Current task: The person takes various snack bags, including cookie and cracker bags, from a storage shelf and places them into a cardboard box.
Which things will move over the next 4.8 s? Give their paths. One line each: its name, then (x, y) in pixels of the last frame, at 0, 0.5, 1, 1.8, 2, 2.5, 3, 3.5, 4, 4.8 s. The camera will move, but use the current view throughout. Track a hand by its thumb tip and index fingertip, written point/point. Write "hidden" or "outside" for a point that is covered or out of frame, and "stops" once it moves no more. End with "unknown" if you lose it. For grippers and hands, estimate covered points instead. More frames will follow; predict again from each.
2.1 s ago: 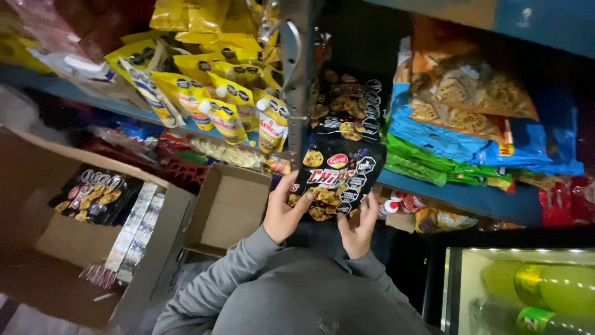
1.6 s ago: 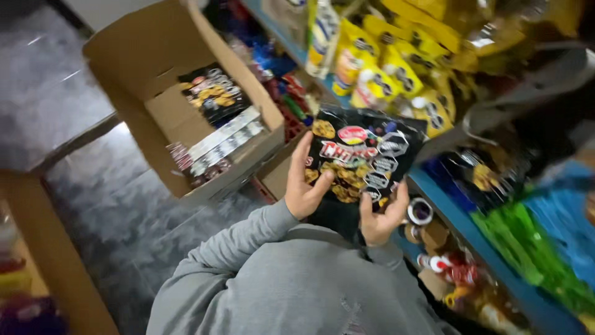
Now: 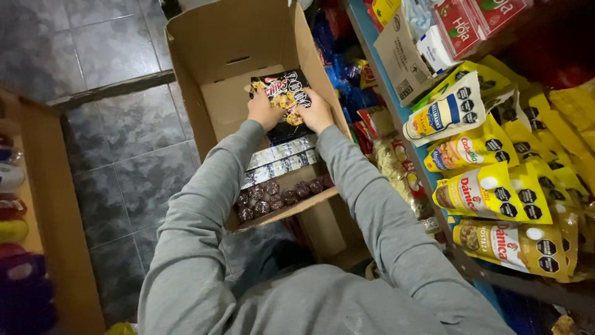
black Chips cookie bag: (565, 324) (565, 324) (565, 324) (565, 324) (565, 324) (565, 324) (565, 324) (565, 324) (531, 311) (506, 333)
left hand: (288, 108)/(261, 90) (292, 125)/(262, 97) (291, 106)/(275, 85) (396, 239)/(407, 231) (415, 258)/(423, 253) (479, 331)/(501, 311) outside/(536, 313) (499, 333)/(515, 299) (449, 270)/(454, 267) (466, 309)/(471, 282)
right hand: (298, 107)/(303, 89) (300, 118)/(308, 100) (303, 125)/(307, 110) (380, 249)/(377, 232) (416, 284)/(411, 263) outside/(500, 326) outside outside outside outside

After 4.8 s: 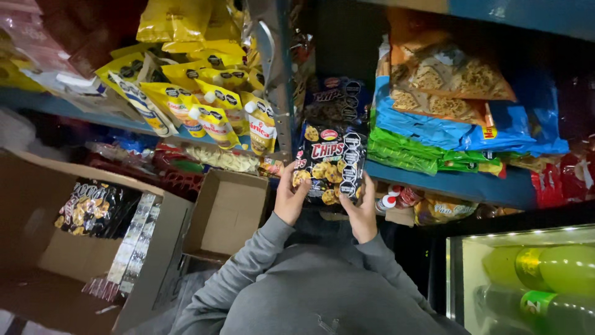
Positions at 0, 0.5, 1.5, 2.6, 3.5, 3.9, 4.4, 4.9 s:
black Chips cookie bag: (329, 165) (318, 179) (96, 232) (76, 199) (69, 201) (76, 205) stops
left hand: (305, 179)/(294, 161) (291, 215)/(277, 190) (118, 267)/(72, 276) (99, 220)/(80, 213) (76, 218)/(38, 213) (106, 217)/(97, 194) (227, 192)/(237, 178) (327, 181)/(339, 175)
right hand: (339, 195)/(363, 170) (318, 208)/(349, 178) (132, 227)/(112, 197) (91, 196)/(83, 189) (100, 204)/(81, 191) (162, 194)/(149, 188) (261, 175)/(250, 163) (378, 180)/(371, 162)

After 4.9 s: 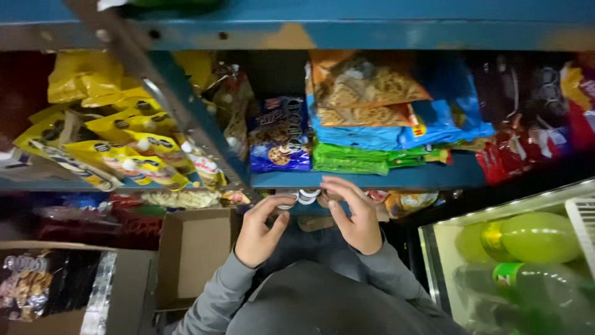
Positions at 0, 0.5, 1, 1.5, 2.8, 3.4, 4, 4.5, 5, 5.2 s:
blue Chips cookie bag: (281, 135) (281, 135) (281, 135) (288, 138) (288, 179) (282, 202) (248, 222) (124, 281) outside (9, 282)
left hand: (284, 211)/(295, 202) (286, 187)/(274, 162) (290, 183)/(269, 160) (281, 184)/(278, 173) (266, 193)/(255, 178) (262, 219)/(257, 200) (220, 258)/(209, 244) (126, 319)/(102, 314) outside (16, 299)/outside
right hand: (330, 202)/(321, 185) (338, 205)/(331, 191) (302, 188)/(303, 165) (312, 189)/(307, 167) (321, 188)/(325, 174) (290, 222)/(307, 194) (261, 244)/(283, 210) (160, 267)/(152, 237) (8, 274)/outside (34, 261)/(14, 249)

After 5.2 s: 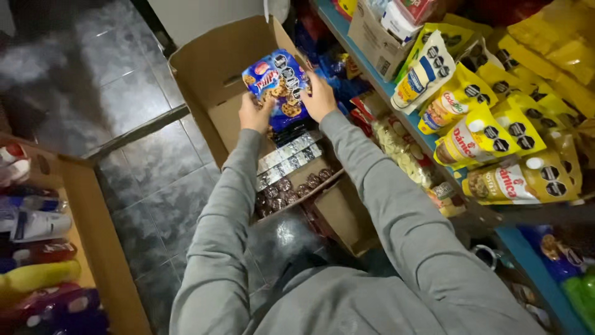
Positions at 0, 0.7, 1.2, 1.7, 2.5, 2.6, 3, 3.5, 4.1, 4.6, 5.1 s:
blue Chips cookie bag: (560, 249) (560, 249) (560, 249) (560, 249) (560, 249) (560, 249) (560, 249) (560, 249) (573, 231) (555, 242) (509, 258)
left hand: (272, 101)/(256, 95) (285, 106)/(264, 94) (282, 103)/(257, 90) (275, 103)/(253, 84) (420, 219)/(429, 215) (440, 232)/(450, 230) (504, 270)/(520, 258) (514, 262)/(525, 239) (509, 256)/(506, 230) (490, 231)/(494, 227) (471, 221)/(470, 222)
right hand: (300, 91)/(303, 72) (307, 113)/(301, 93) (301, 113)/(299, 103) (339, 202)/(331, 194) (467, 247)/(463, 233) (482, 255)/(479, 240) (529, 283)/(541, 274) (518, 279)/(548, 272) (521, 268)/(542, 263) (522, 283)/(541, 277) (519, 290)/(536, 288)

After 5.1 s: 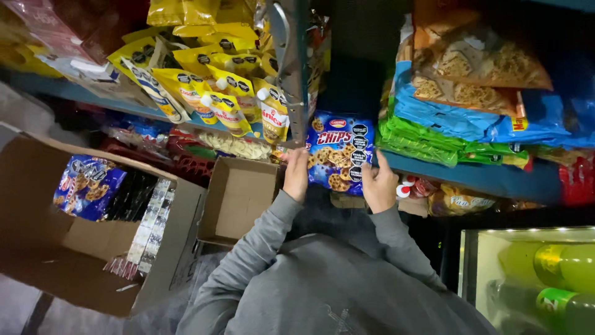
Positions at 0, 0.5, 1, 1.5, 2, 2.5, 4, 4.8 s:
blue Chips cookie bag: (340, 153) (344, 167) (321, 184) (245, 216) (146, 236) (86, 186) stops
left hand: (300, 150)/(305, 150) (318, 164)/(315, 157) (302, 194)/(297, 188) (226, 246)/(214, 232) (136, 269)/(121, 259) (65, 216)/(52, 212) (58, 204)/(34, 208) (106, 200)/(86, 187)
right hand: (364, 168)/(374, 156) (359, 185)/(367, 169) (332, 195)/(343, 180) (266, 204)/(267, 188) (150, 214)/(149, 203) (86, 165)/(89, 155) (92, 180)/(86, 169) (196, 192)/(183, 193)

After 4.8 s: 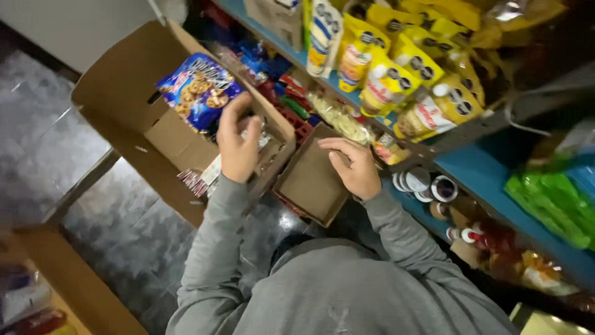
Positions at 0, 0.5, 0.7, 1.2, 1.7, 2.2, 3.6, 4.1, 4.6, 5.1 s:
orange Kaufer cracker bag: hidden outside outside outside outside outside (554, 208) (385, 157) (254, 145) (238, 162)
left hand: (254, 119)/(246, 99) (405, 179)/(416, 176) (446, 190)/(458, 189) outside outside outside (463, 254)/(464, 215) (346, 226)/(338, 179) (225, 165)/(221, 140) (205, 171)/(213, 154)
right hand: (334, 149)/(320, 145) (454, 199)/(441, 188) (517, 220)/(507, 206) outside outside outside (543, 297)/(501, 288) (401, 239)/(403, 231) (272, 213)/(271, 183) (240, 219)/(235, 194)

